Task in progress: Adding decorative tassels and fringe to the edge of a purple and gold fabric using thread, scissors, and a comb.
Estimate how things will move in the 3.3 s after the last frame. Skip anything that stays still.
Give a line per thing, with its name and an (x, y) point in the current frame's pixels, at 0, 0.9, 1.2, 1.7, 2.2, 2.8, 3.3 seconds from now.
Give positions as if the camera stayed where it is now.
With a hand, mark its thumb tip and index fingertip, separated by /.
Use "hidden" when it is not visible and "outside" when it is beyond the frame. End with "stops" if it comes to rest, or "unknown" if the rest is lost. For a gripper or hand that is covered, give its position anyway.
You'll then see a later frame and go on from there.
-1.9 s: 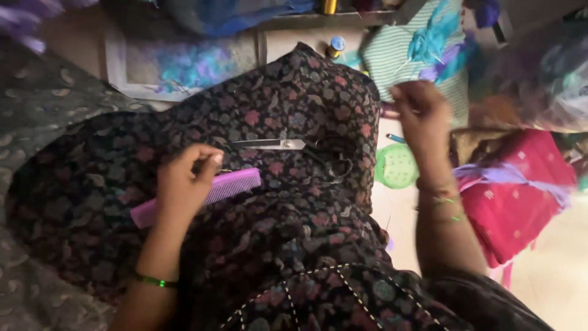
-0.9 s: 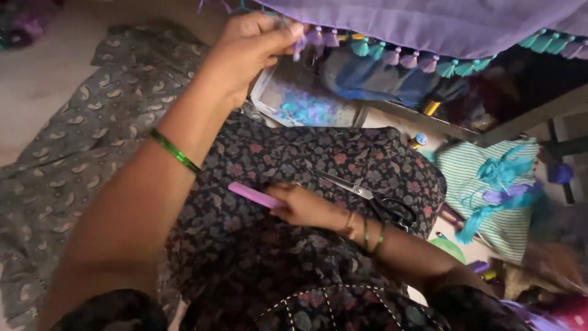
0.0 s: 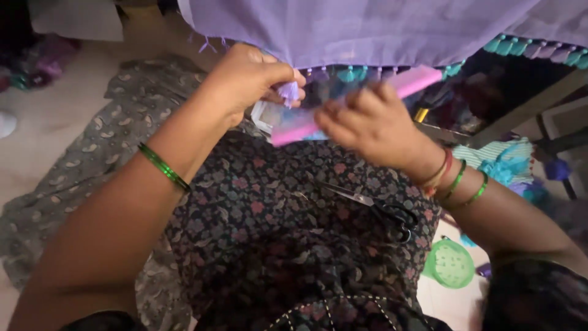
pink comb: (356, 106) (300, 208) stops
black-handled scissors: (364, 200) (360, 201) (403, 218) (387, 144) (343, 95) (341, 93) (390, 183)
left hand: (297, 74)/(298, 81) (289, 58)/(293, 66) (288, 101)/(275, 73) (284, 67)/(291, 71) (278, 79)/(289, 81) (288, 85)/(295, 86) (269, 64)/(277, 42)
right hand: (335, 114)/(324, 96) (383, 247)/(373, 215) (425, 240)/(423, 225) (397, 196)/(410, 174) (367, 143)/(391, 121) (375, 127)/(377, 112) (416, 206)/(415, 192)

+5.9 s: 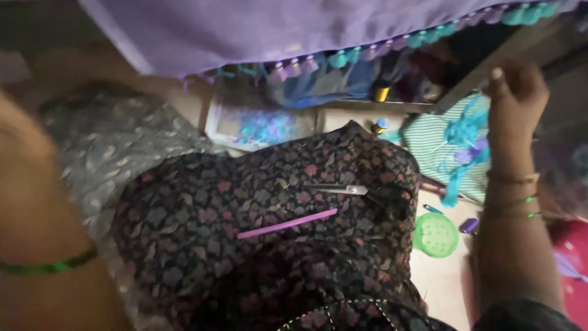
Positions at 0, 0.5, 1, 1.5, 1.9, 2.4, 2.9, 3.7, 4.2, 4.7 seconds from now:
pink comb: (288, 224) (288, 224) (288, 224) (288, 224) (288, 224) (288, 224) (288, 224) (288, 224) (289, 233) (312, 206)
black-handled scissors: (356, 189) (356, 189) (356, 189) (356, 189) (356, 189) (356, 189) (356, 189) (347, 177) hidden hidden
turquoise thread bundle: hidden hidden hidden hidden hidden hidden (377, 170) (275, 188) (194, 134) (290, 164)
right hand: (492, 72)/(497, 64) (379, 147)/(378, 141) (491, 188)/(491, 182) (444, 166)/(446, 167) (430, 144)/(432, 146) (544, 102)/(552, 92) (463, 109)/(462, 101) (357, 188)/(345, 167) (334, 232)/(325, 225) (334, 213)/(336, 204)

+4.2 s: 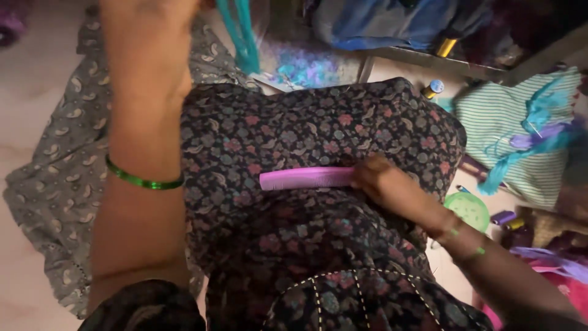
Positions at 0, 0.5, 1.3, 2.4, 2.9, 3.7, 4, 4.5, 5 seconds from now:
pink comb: (314, 177) (350, 152) (454, 140) (471, 147) (417, 159) (342, 178) stops
turquoise thread bundle: (239, 32) (333, 100) (402, 150) (394, 150) (391, 151) (339, 127) (393, 124) (477, 117) (387, 80)
right hand: (359, 190)/(352, 181) (366, 168)/(370, 159) (453, 182)/(459, 175) (462, 184)/(472, 177) (445, 194)/(448, 183) (357, 148)/(351, 133) (573, 62)/(554, 59) (511, 68)/(520, 44) (410, 76)/(407, 54)

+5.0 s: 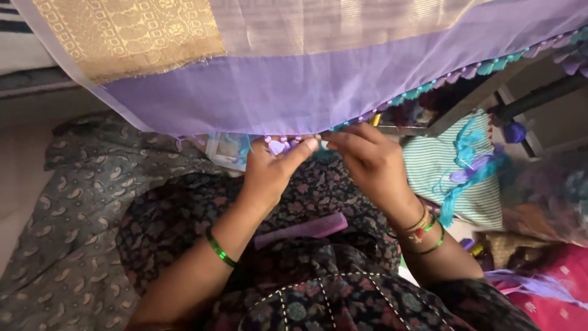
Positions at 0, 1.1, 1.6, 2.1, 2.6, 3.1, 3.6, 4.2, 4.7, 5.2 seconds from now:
turquoise thread bundle: (323, 154) (320, 169) (306, 171) (317, 183) (315, 176) (384, 91) (410, 76) (418, 150) (347, 190) (301, 183)
left hand: (311, 143)/(310, 136) (316, 156)/(312, 146) (311, 142)/(321, 136) (327, 152)/(331, 141) (328, 143)/(333, 151) (312, 150)/(316, 154) (306, 150)/(310, 148) (293, 168)/(297, 167) (286, 144)/(289, 144) (298, 136)/(307, 136)
right hand: (339, 148)/(331, 134) (330, 159)/(320, 148) (337, 158)/(334, 155) (343, 148)/(344, 138) (351, 133)/(362, 133) (508, 3)/(526, 1) outside (583, 119)/(558, 114) (444, 230)/(466, 219) (311, 243)/(300, 216)

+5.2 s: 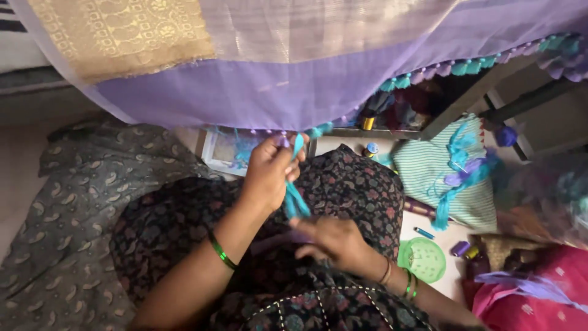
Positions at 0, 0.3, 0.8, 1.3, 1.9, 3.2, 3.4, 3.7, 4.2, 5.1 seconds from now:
pink comb: (285, 240) (285, 240) (285, 240) (285, 240) (285, 240) (285, 240) (292, 241) (296, 245) (321, 208) (347, 162)
turquoise thread bundle: (295, 188) (292, 162) (293, 156) (295, 150) (302, 182) (301, 170) (288, 168) (288, 161) (291, 173) (286, 173)
left hand: (292, 141)/(301, 142) (292, 151)/(298, 152) (299, 141)/(295, 137) (296, 158)/(294, 152) (299, 141)/(305, 146) (297, 148)/(305, 148) (296, 144)/(304, 145) (291, 140)/(298, 144) stops
right hand: (306, 249)/(294, 222) (301, 144)/(300, 141) (301, 151)/(291, 156) (298, 138)/(301, 143) (302, 151)/(294, 156) (320, 176)/(310, 181) (304, 223)/(303, 221) (305, 241)/(300, 234) (339, 216)/(327, 188) (349, 173)/(329, 160)

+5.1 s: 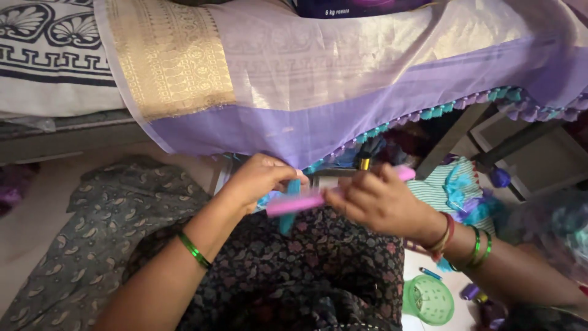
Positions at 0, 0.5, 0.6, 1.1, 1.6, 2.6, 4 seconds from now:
pink comb: (340, 191) (340, 186) (338, 204) (301, 265) stops
turquoise thread bundle: (289, 204) (290, 206) (290, 195) (299, 189) (304, 185) (306, 173) (306, 199)
thin gold thread: hidden (448, 4) (448, 4) hidden hidden outside (302, 207)
left hand: (297, 174)/(301, 180) (295, 175)/(301, 180) (296, 175)/(301, 181) (300, 193)/(303, 192) (298, 185)/(301, 178) (300, 179)/(303, 179) (300, 176)/(308, 178)
right hand: (344, 203)/(326, 190) (348, 201)/(329, 189) (347, 213)/(327, 204) (306, 198)/(305, 190) (307, 190)/(297, 199) outside (316, 217)/(317, 210)

